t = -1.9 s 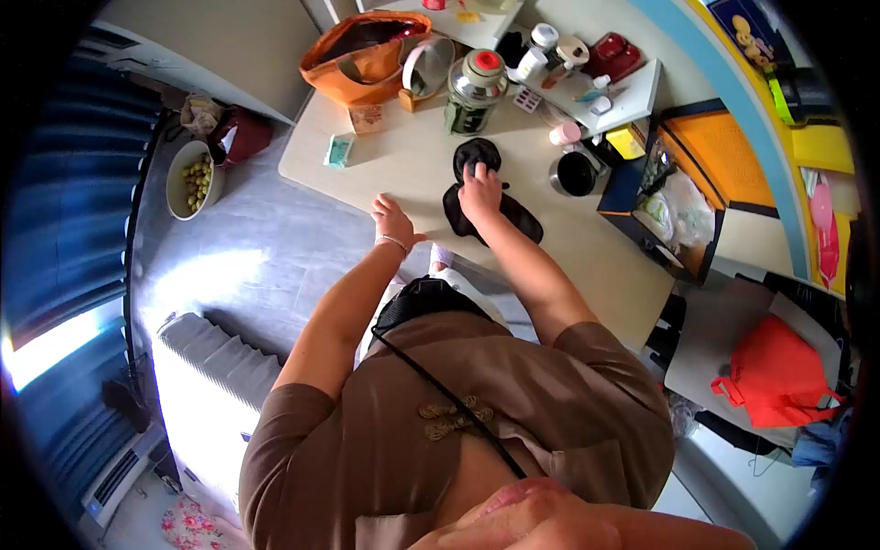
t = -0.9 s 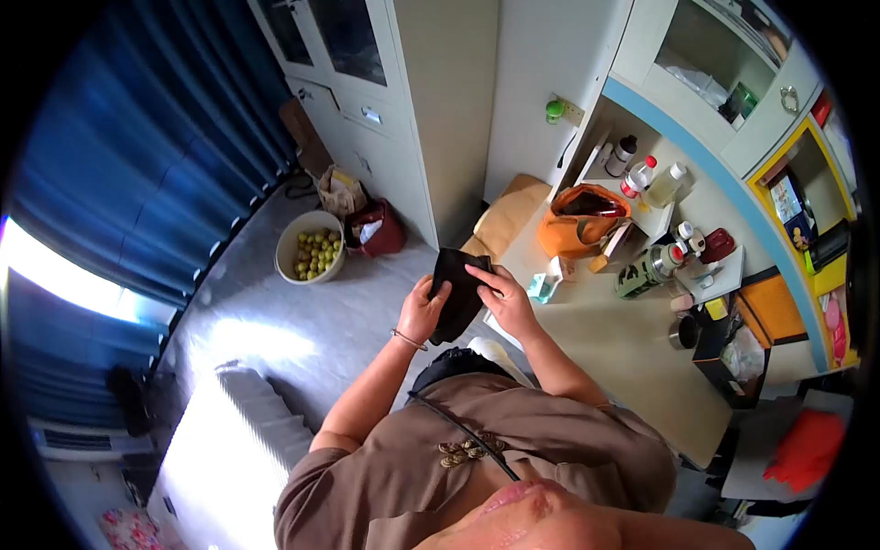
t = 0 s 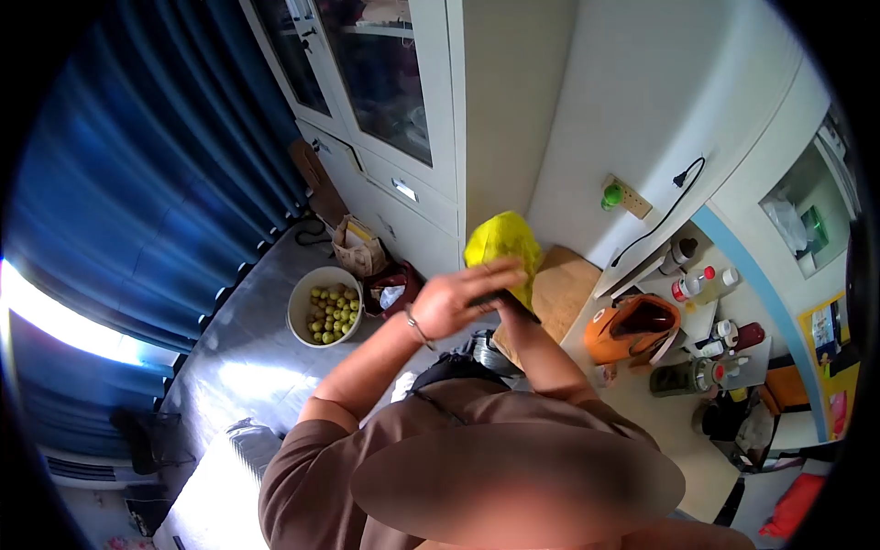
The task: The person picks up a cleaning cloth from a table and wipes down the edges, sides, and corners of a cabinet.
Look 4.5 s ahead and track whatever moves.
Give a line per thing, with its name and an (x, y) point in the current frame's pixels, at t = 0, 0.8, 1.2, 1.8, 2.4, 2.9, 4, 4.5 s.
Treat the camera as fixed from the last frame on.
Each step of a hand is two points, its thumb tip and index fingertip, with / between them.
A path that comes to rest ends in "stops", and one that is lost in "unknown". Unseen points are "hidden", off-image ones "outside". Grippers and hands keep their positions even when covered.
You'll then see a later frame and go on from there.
yellow and dark gray cleaning cloth: (502, 257) (452, 198) (451, 131) (461, 196) (447, 80) (450, 194) (456, 198) (443, 43)
left hand: (496, 303)/(520, 273) (410, 170)/(428, 189) (401, 118)/(427, 118) (446, 199)/(449, 187) (435, 98)/(435, 86) (442, 210)/(442, 194) (449, 207)/(446, 189) (440, 70)/(429, 45)
right hand: (501, 255)/(488, 242) (449, 193)/(466, 175) (447, 139)/(464, 113) (450, 196)/(457, 184) (438, 91)/(449, 69) (442, 191)/(449, 174) (452, 200)/(459, 186) (437, 61)/(448, 38)

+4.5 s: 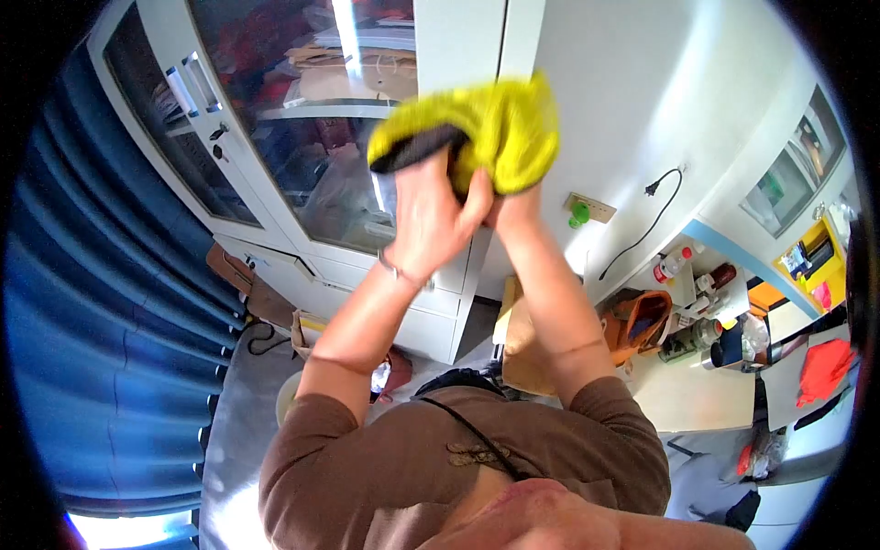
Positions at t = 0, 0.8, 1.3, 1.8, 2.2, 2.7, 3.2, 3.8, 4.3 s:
yellow and dark gray cleaning cloth: (470, 132) (461, 280) (474, 108) (461, 287) (478, 70) (465, 253) (467, 221) (460, 280) (461, 226)
left hand: (481, 177)/(453, 137) (465, 295)/(451, 281) (484, 152)/(462, 107) (462, 298)/(456, 281) (485, 111)/(467, 75) (467, 267)/(462, 248) (472, 242)/(464, 219) (462, 290)/(460, 272) (465, 247)/(455, 225)
right hand: (461, 157)/(474, 123) (453, 288)/(458, 263) (464, 140)/(478, 104) (452, 294)/(456, 273) (467, 115)/(477, 78) (453, 263)/(456, 240) (459, 235)/(464, 207) (451, 279)/(455, 261) (455, 242)/(457, 215)

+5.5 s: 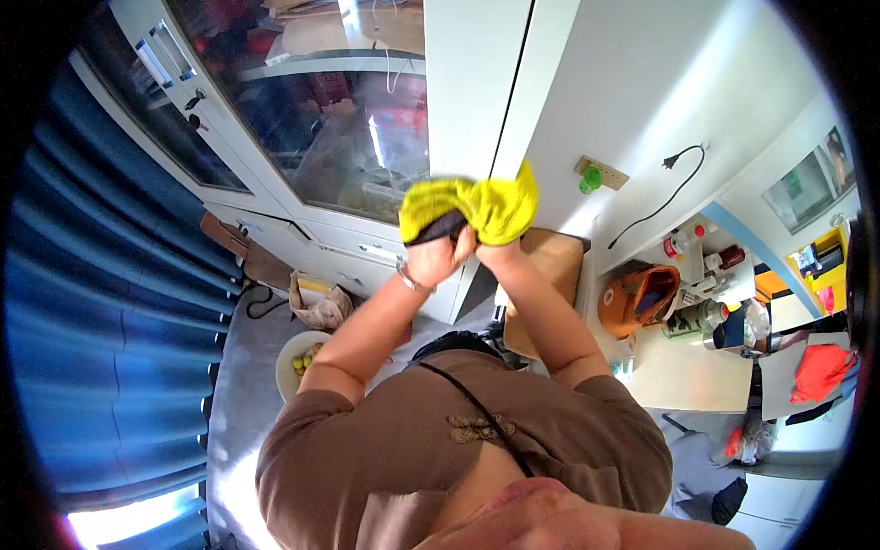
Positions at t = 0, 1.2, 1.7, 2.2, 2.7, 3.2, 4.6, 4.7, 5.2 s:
yellow and dark gray cleaning cloth: (469, 209) (467, 235) (488, 104) (468, 217) (472, 196) (473, 163) (465, 262) (464, 269) (474, 163)
left hand: (469, 225)/(466, 202) (465, 247)/(461, 229) (490, 138)/(479, 105) (468, 230)/(466, 212) (471, 214)/(460, 190) (474, 186)/(465, 159) (460, 272)/(459, 259) (460, 279)/(459, 265) (474, 190)/(462, 164)
right hand: (457, 219)/(457, 194) (453, 238)/(457, 212) (469, 134)/(479, 92) (455, 224)/(458, 200) (462, 206)/(467, 178) (461, 176)/(468, 145) (460, 257)/(461, 242) (459, 265)/(460, 249) (463, 182)/(471, 151)

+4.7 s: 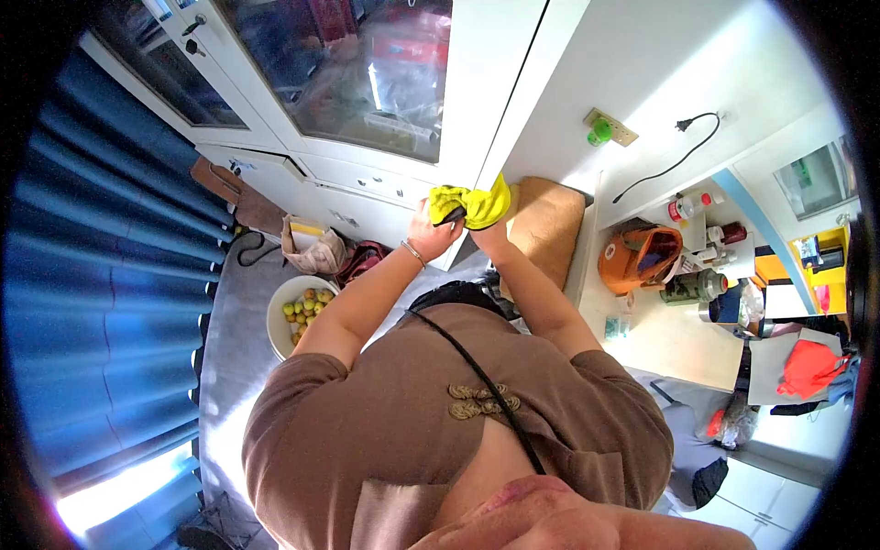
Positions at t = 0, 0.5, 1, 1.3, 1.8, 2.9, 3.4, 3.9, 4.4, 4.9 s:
yellow and dark gray cleaning cloth: (469, 205) (493, 87) (486, 122) (508, 44) (521, 5) (501, 87) (515, 22) outside (513, 62) (502, 78)
left hand: (463, 215)/(463, 201) (492, 112)/(481, 85) (482, 136)/(479, 109) (501, 70)/(494, 37) (513, 36)/(506, 1) (492, 101)/(490, 67) (511, 48)/(504, 18) outside (503, 80)/(501, 51) (498, 98)/(494, 69)
right hand: (463, 201)/(465, 185) (479, 107)/(490, 76) (471, 133)/(481, 101) (491, 65)/(505, 35) (503, 34)/(519, 0) (487, 96)/(497, 63) (499, 46)/(515, 10) outside (500, 73)/(511, 39) (493, 89)/(502, 55)

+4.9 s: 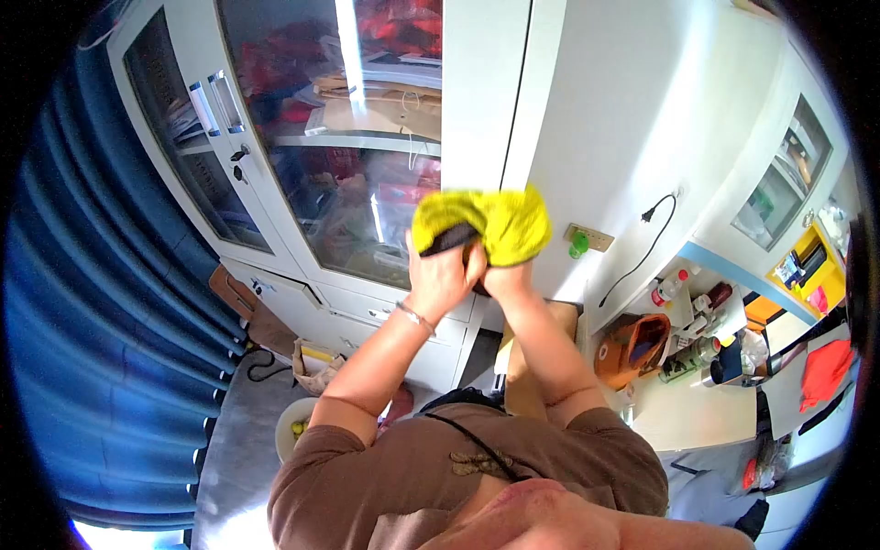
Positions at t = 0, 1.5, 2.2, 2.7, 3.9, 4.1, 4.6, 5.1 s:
yellow and dark gray cleaning cloth: (480, 224) (480, 234) (482, 236) (499, 148) (485, 240) (497, 142) (486, 253) (479, 263)
left hand: (478, 241)/(473, 218) (476, 246)/(472, 224) (474, 252)/(468, 231) (491, 169)/(478, 146) (480, 254)/(472, 235) (493, 172)/(481, 154) (479, 263)/(476, 243) (474, 285)/(472, 271)
right hand: (474, 233)/(478, 205) (471, 237)/(476, 208) (471, 246)/(477, 220) (485, 170)/(495, 142) (479, 246)/(482, 219) (486, 171)/(494, 148) (477, 252)/(478, 227) (466, 280)/(469, 257)

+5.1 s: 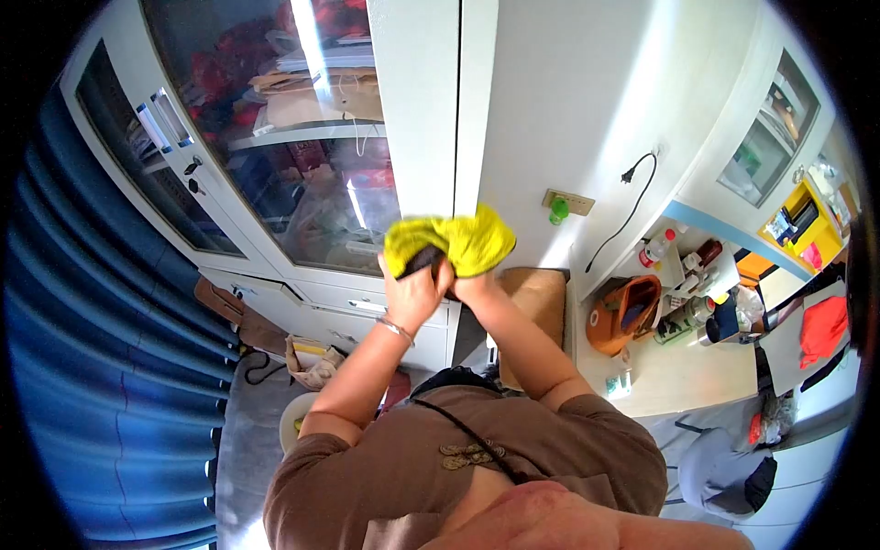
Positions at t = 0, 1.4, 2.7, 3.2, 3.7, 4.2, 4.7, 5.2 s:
yellow and dark gray cleaning cloth: (448, 243) (436, 266) (432, 272) (427, 298) (418, 325) (416, 345) (392, 347) (403, 310)
left hand: (446, 267)/(441, 253) (417, 277)/(401, 255) (413, 288)/(405, 265) (411, 302)/(406, 288) (393, 318)/(410, 305) (362, 329)/(364, 323) (401, 355)/(405, 342) (433, 323)/(438, 315)
right hand: (437, 263)/(437, 238) (428, 296)/(429, 264) (427, 299)/(423, 275) (428, 330)/(417, 309) (417, 369)/(403, 351) (443, 327)/(446, 329) (392, 349)/(380, 356) (399, 356)/(392, 362)

